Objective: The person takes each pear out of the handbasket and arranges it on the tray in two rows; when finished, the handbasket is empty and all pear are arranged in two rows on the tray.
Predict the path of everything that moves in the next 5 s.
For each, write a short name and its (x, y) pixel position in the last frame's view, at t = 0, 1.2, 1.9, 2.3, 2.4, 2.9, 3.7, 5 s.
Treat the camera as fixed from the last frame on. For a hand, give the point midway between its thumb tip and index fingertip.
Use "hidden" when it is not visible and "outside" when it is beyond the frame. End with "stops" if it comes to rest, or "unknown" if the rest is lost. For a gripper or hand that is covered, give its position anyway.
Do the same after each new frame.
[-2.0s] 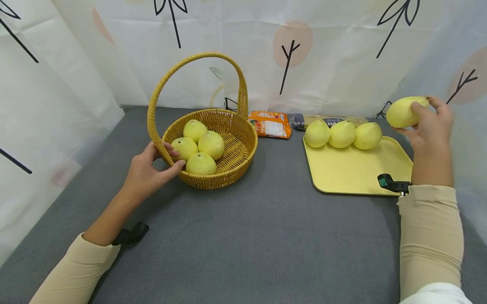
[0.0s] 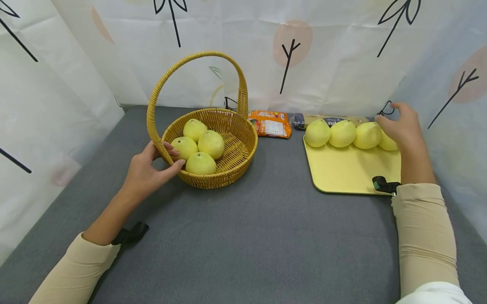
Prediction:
yellow pear: (211, 145) (211, 145) (210, 144) (210, 144) (210, 145) (211, 141) (211, 134) (244, 143)
right hand: (387, 106) (222, 137) (209, 139) (208, 140) (208, 140) (209, 136) (210, 129) (246, 138)

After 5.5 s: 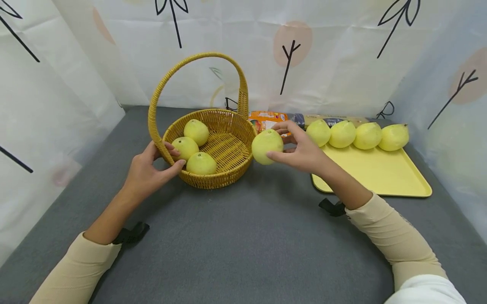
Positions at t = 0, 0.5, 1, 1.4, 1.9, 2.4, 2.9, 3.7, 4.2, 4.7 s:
yellow pear: (267, 147) (305, 136) (325, 142) (322, 150) stops
right hand: (270, 140) (307, 131) (327, 137) (324, 144) (325, 147) (324, 147) (307, 143) (219, 136) (195, 127) (193, 127)

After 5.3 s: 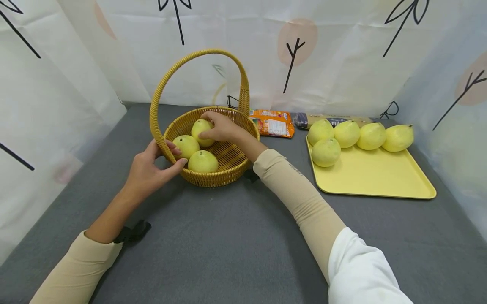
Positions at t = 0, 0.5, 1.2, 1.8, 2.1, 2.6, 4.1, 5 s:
yellow pear: (202, 133) (208, 130) (216, 129) (218, 140) (225, 140) (249, 153) (338, 144) (359, 139)
right hand: (197, 126) (203, 122) (211, 124) (215, 136) (223, 135) (249, 147) (343, 137) (363, 132)

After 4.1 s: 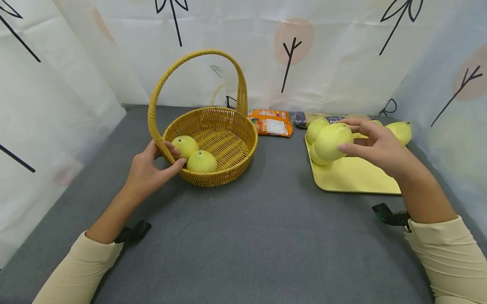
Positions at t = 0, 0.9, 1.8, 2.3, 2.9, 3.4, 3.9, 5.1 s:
yellow pear: (333, 142) (355, 137) (350, 151) stops
right hand: (339, 135) (360, 130) (353, 144) (355, 145) (310, 138) (248, 144) (208, 154) (201, 161)

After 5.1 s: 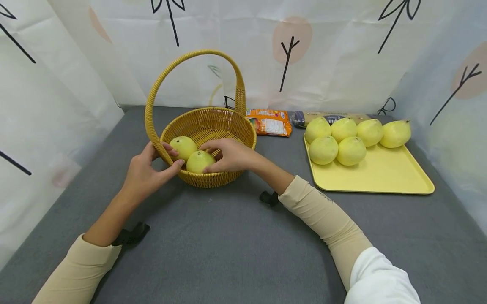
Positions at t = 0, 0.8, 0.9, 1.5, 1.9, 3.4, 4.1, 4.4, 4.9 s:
yellow pear: (200, 163) (202, 162) (202, 161) (212, 150) (223, 148) (287, 139) (344, 115) (374, 112) (387, 131)
right hand: (200, 162) (200, 161) (200, 160) (211, 146) (223, 145) (291, 135) (350, 112) (381, 104) (395, 124)

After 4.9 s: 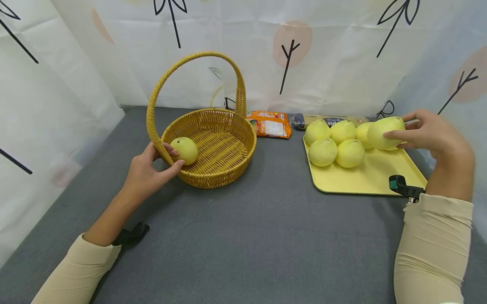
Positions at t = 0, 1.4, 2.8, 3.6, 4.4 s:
yellow pear: (386, 133) (378, 154) stops
right hand: (394, 127) (384, 146) (247, 124) (185, 144) (179, 147)

